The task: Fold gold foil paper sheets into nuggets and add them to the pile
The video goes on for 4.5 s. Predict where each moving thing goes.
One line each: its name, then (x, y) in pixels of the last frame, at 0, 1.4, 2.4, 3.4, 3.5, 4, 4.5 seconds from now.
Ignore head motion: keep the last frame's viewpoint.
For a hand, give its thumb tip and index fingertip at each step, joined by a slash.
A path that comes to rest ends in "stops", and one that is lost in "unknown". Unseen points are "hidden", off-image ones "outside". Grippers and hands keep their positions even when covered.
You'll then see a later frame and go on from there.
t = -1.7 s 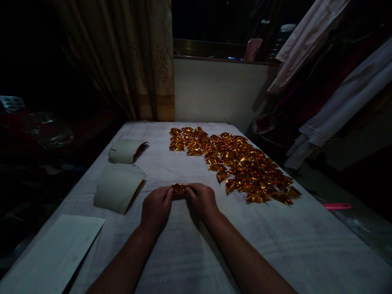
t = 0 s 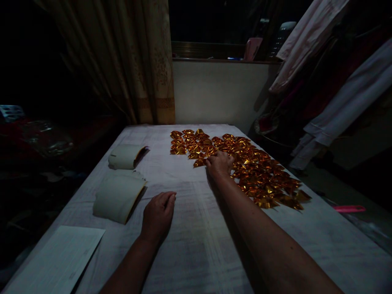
gold foil sheet with pale backing: (118, 196) (118, 196) (125, 186) (133, 176) (135, 183) (170, 206) (184, 196)
left hand: (173, 196)/(176, 196) (173, 197)/(176, 196) (142, 191)/(129, 180) (122, 182)/(122, 181) (126, 180)/(126, 176) (162, 192)/(165, 197) (161, 201)/(163, 198)
right hand: (207, 160)/(207, 161) (199, 202)/(195, 204) (198, 202)/(194, 203) (199, 202)/(194, 204) (198, 202)/(194, 204) (193, 205)/(191, 191) (208, 190)/(202, 188)

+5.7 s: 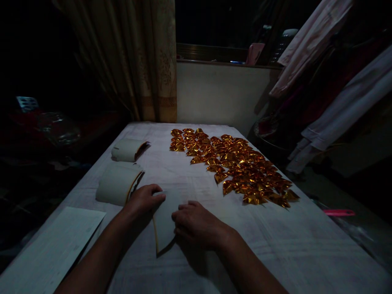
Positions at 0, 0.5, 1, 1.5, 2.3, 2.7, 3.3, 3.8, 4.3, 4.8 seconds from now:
gold foil sheet with pale backing: (168, 219) (173, 210) (176, 212) (177, 211) (178, 208) (180, 208) (185, 206) stops
left hand: (165, 196)/(162, 197) (174, 197)/(171, 199) (181, 206)/(180, 207) (177, 204)/(174, 206) (175, 198)/(171, 203) (175, 198)/(173, 202) (176, 204)/(178, 203) (181, 208)/(181, 206) (182, 214)/(181, 206) (179, 214)/(180, 206)
right hand: (178, 228)/(179, 232) (183, 203)/(179, 193) (183, 200)/(181, 192) (186, 202)/(185, 204) (189, 199)/(187, 202) (190, 198)/(188, 200) (192, 199)/(189, 193) (185, 206)/(182, 205) (183, 216)/(185, 209) (196, 215)/(189, 205)

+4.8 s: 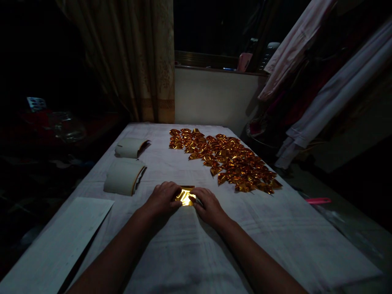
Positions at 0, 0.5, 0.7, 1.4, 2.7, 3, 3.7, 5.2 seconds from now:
left hand: (179, 202)/(180, 195) (182, 202)/(180, 195) (183, 202)/(180, 195) (167, 204)/(173, 191) (185, 218)/(188, 201) (177, 215)/(183, 203) (180, 206)/(178, 206) (172, 194)/(168, 201)
right hand: (194, 201)/(188, 194) (186, 198)/(184, 186) (187, 199)/(186, 186) (189, 200)/(189, 187) (191, 217)/(188, 199) (191, 216)/(188, 200) (188, 204)/(187, 203) (194, 195)/(195, 198)

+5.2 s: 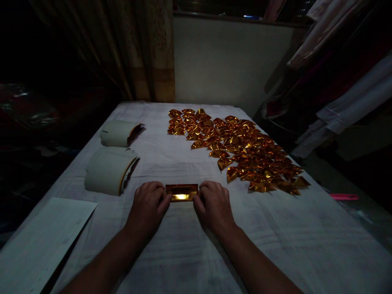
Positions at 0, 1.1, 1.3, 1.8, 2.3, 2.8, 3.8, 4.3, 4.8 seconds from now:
gold foil sheet with pale backing: (182, 193) (181, 192) (182, 192) (180, 189) (181, 192) (182, 192) (190, 180) (190, 186) (184, 196)
left hand: (168, 195)/(164, 202) (185, 220)/(189, 201) (176, 220)/(181, 201) (172, 220)/(174, 200) (170, 219)/(174, 200) (168, 210)/(173, 201) (181, 197)/(182, 184) (169, 188)/(182, 182) (171, 215)/(178, 209)
right hand: (196, 195)/(198, 199) (196, 195)/(197, 197) (196, 195)/(197, 196) (177, 211)/(173, 196) (192, 219)/(190, 197) (201, 189)/(198, 180) (195, 193)/(191, 187) (206, 188)/(199, 181) (195, 209)/(190, 207)

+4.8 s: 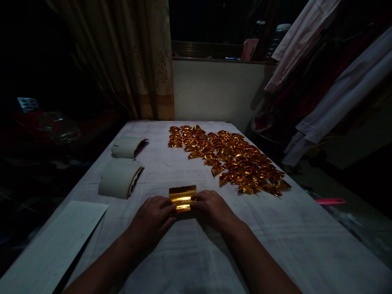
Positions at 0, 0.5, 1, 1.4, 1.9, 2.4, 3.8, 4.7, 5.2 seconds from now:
left hand: (171, 214)/(177, 209) (173, 204)/(168, 211) (171, 205)/(173, 200) (187, 225)/(190, 206) (185, 226)/(188, 205) (173, 229)/(176, 207) (169, 203)/(173, 197) (171, 192)/(169, 184) (167, 197)/(172, 188)
right hand: (192, 210)/(187, 208) (194, 201)/(198, 204) (193, 200)/(198, 203) (195, 199)/(197, 196) (191, 212)/(184, 202) (196, 219)/(195, 200) (196, 199)/(193, 188) (198, 198)/(195, 180) (192, 207)/(187, 203)

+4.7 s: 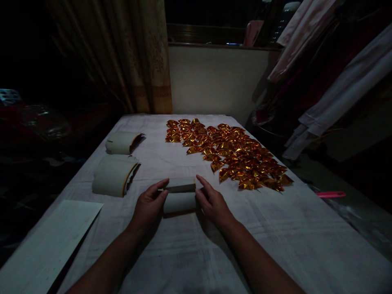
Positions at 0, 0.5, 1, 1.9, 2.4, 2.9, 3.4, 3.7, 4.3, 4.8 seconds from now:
left hand: (169, 190)/(167, 181) (165, 194)/(170, 184) (176, 210)/(182, 200) (167, 195)/(168, 183) (169, 197)/(171, 187) (166, 198)/(170, 196) (167, 210)/(169, 208) (170, 202)/(167, 207) (184, 217)/(192, 207) (185, 221)/(190, 206)
right hand: (197, 194)/(194, 176) (191, 204)/(186, 200) (189, 203)/(184, 202) (190, 205)/(185, 204) (192, 207)/(187, 208) (189, 211)/(186, 212) (190, 206)/(187, 207) (189, 202)/(188, 204) (190, 199)/(191, 201) (190, 198)/(191, 201)

